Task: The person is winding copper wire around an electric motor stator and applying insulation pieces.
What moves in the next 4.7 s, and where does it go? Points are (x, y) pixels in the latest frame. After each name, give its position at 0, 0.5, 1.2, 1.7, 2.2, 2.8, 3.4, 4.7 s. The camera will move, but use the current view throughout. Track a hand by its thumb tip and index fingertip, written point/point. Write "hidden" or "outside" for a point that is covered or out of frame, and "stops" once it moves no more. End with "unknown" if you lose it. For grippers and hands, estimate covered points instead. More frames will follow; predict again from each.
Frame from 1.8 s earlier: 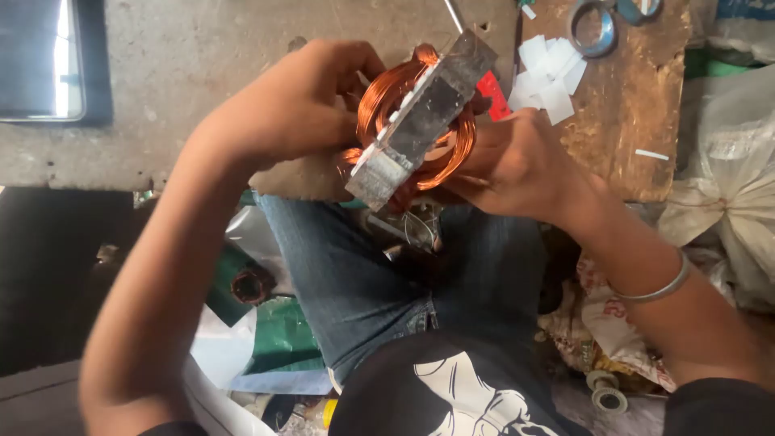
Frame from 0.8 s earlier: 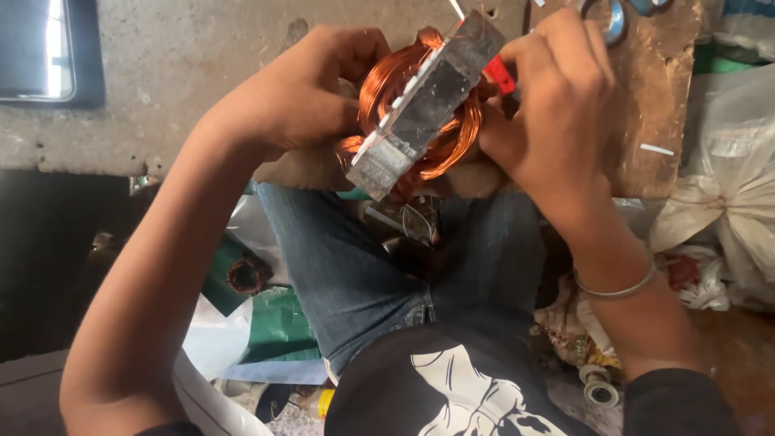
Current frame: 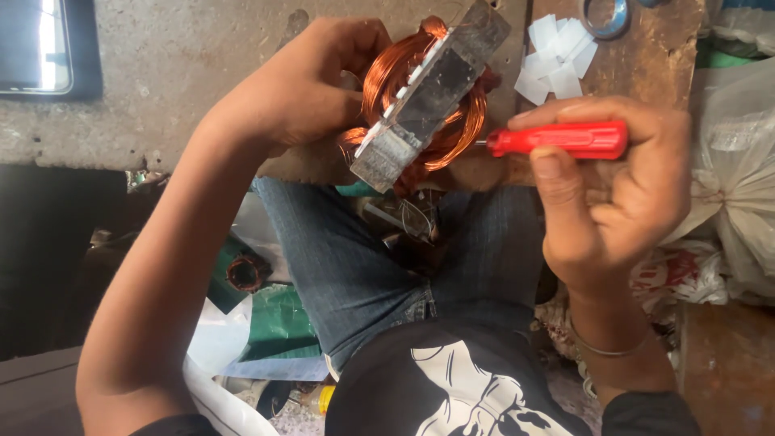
red-handled screwdriver: (521, 142) (401, 191) (552, 66) (522, 64) stops
small white insulation strip: hidden hidden hidden (385, 270) (433, 244) (447, 242) hidden hidden
left hand: (400, 118)/(399, 78) (395, 109)/(385, 73) (252, 98)/(265, 126) (372, 238)/(354, 182) (425, 252)/(419, 246) (425, 246)/(429, 232) (367, 62)/(360, 57) (377, 96)/(360, 93)
right hand: (551, 145)/(585, 123) (407, 210)/(405, 195) (547, 92)/(573, 69) (391, 288)/(387, 263) (446, 247)/(449, 243) (440, 253)/(451, 230) (434, 150)/(443, 134) (445, 156)/(452, 130)

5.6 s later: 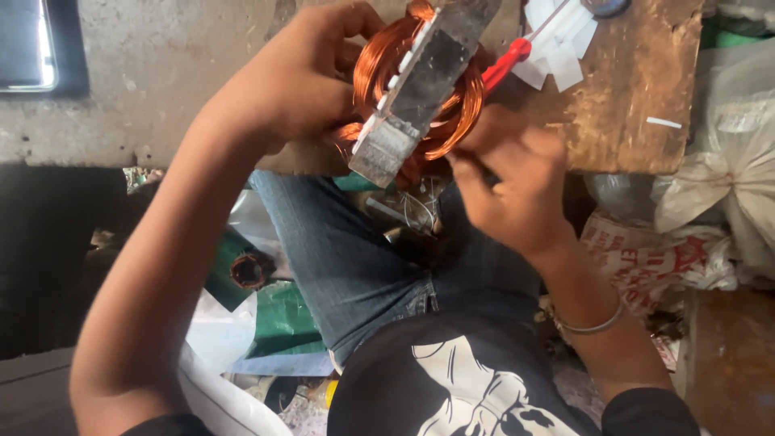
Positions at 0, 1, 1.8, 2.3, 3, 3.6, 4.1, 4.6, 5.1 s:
motor stator with copper windings: (421, 85) (423, 86) (414, 82) (410, 85) (413, 73) (442, 12) outside (447, 18) (456, 15)
left hand: (393, 106)/(388, 43) (366, 98)/(409, 40) (362, 95)/(396, 49) (378, 87)/(413, 46) outside outside unknown
right hand: (461, 155)/(454, 145) (452, 134)/(444, 129) (457, 137)/(440, 119) (449, 139)/(451, 126) (457, 178)/(459, 152) (415, 104)/(415, 72) (430, 85)/(417, 75) (452, 86)/(449, 83) (415, 116)/(413, 103)

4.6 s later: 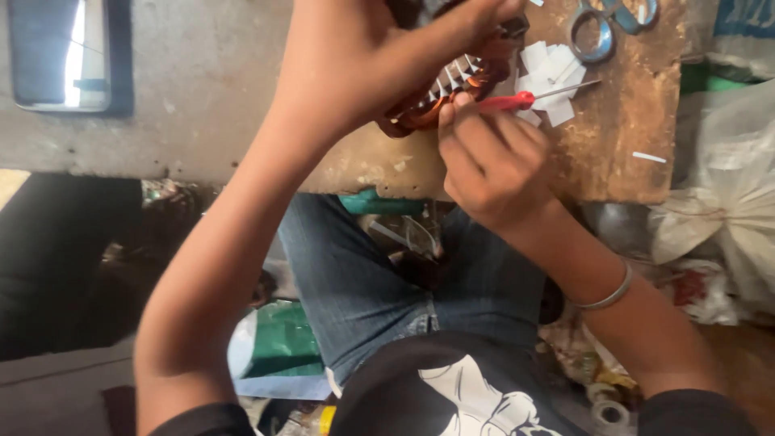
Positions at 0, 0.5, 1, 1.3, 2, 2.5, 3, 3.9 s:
motor stator with copper windings: (451, 61) (459, 58) (440, 60) (427, 72) (420, 66) (424, 61) (494, 34) (465, 41)
left hand: (477, 15)/outside (489, 25)/(479, 14) (472, 17)/(464, 32) (449, 35)/(436, 17) (452, 38)/(429, 25) outside outside outside/(459, 21)
right hand: (455, 118)/(452, 115) (420, 144)/(419, 132) (453, 153)/(439, 112) (467, 113)/(492, 61) (436, 100)/(446, 82) (569, 115)/(569, 97) (439, 128)/(447, 99) (420, 103)/(413, 86)

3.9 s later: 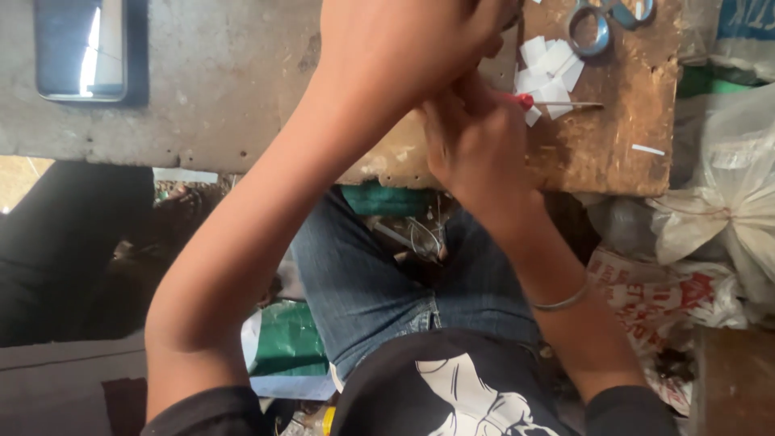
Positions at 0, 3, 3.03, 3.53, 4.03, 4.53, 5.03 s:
motor stator with copper windings: (472, 30) (451, 20) (448, 18) (430, 11) (413, 67) (394, 81) (395, 73)
left hand: outside/(467, 12) outside/(471, 9) outside/(467, 17) (464, 6)/(448, 26) outside (453, 82)/(456, 81) (415, 86)/outside
right hand: (427, 93)/(420, 75) (449, 118)/(428, 80) (449, 120)/(426, 75) (446, 142)/(445, 84) (427, 174)/(463, 109) (420, 172)/(416, 151) (505, 130)/(515, 102)

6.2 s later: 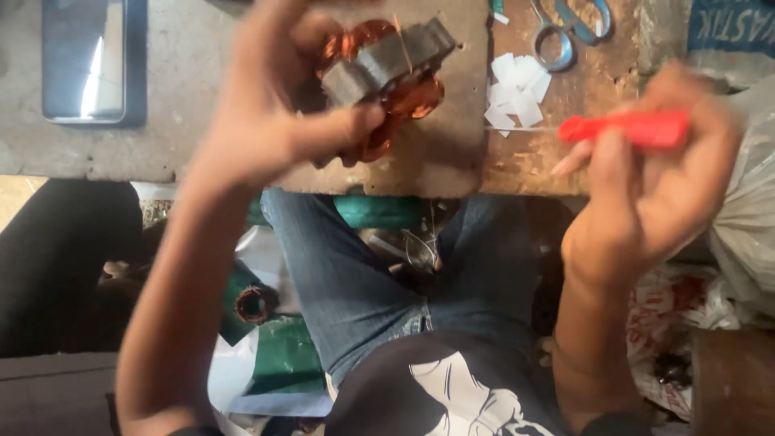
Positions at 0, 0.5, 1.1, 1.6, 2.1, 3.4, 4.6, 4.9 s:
motor stator with copper windings: (383, 82) (399, 69) (427, 88) (410, 94) (411, 92) (427, 94) (411, 104) (414, 105)
red-handled screwdriver: (587, 128) (473, 209) (479, 198) (446, 203) (419, 174) (421, 167) (471, 206) (430, 174)
left hand: (373, 115)/outside (405, 21)/(390, 17) (443, 16)/(430, 25) (427, 62)/(414, 29) (421, 64)/(410, 24) (447, 44)/(418, 33) (480, 49)/(425, 42) (482, 52)/(430, 41)
right hand: (596, 135)/(638, 109) (477, 230)/(476, 201) (485, 210)/(482, 182) (448, 215)/(447, 188) (421, 189)/(417, 159) (433, 197)/(464, 224) (495, 267)/(521, 270) (430, 233)/(459, 242)

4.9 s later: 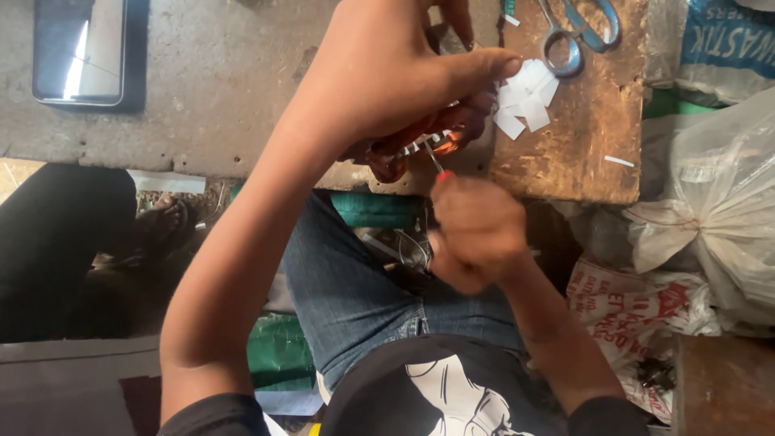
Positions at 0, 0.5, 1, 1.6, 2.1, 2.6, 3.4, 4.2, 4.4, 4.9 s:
motor stator with copper windings: (430, 107) (439, 103) (442, 90) (418, 85) (434, 100) stops
red-handled screwdriver: (443, 177) (438, 161) (499, 166) (586, 174) (532, 4) stops
single copper wire coil loop: hidden hidden hidden hidden hidden hidden (435, 308) (514, 298) (528, 280) (491, 298)
left hand: (505, 59)/(451, 44) (502, 69)/(450, 40) (511, 69)/(464, 36) (425, 79)/(397, 65) outside outside (403, 326)/(405, 319) unknown
right hand: (438, 236)/(466, 246) (415, 215)/(438, 233) (426, 194)/(456, 217) (501, 217)/(510, 218) (552, 50)/(558, 62) (602, 227)/(583, 243) (461, 316)/(452, 301) (617, 357)/(584, 354) (621, 344)/(588, 339) (601, 334)/(566, 333)

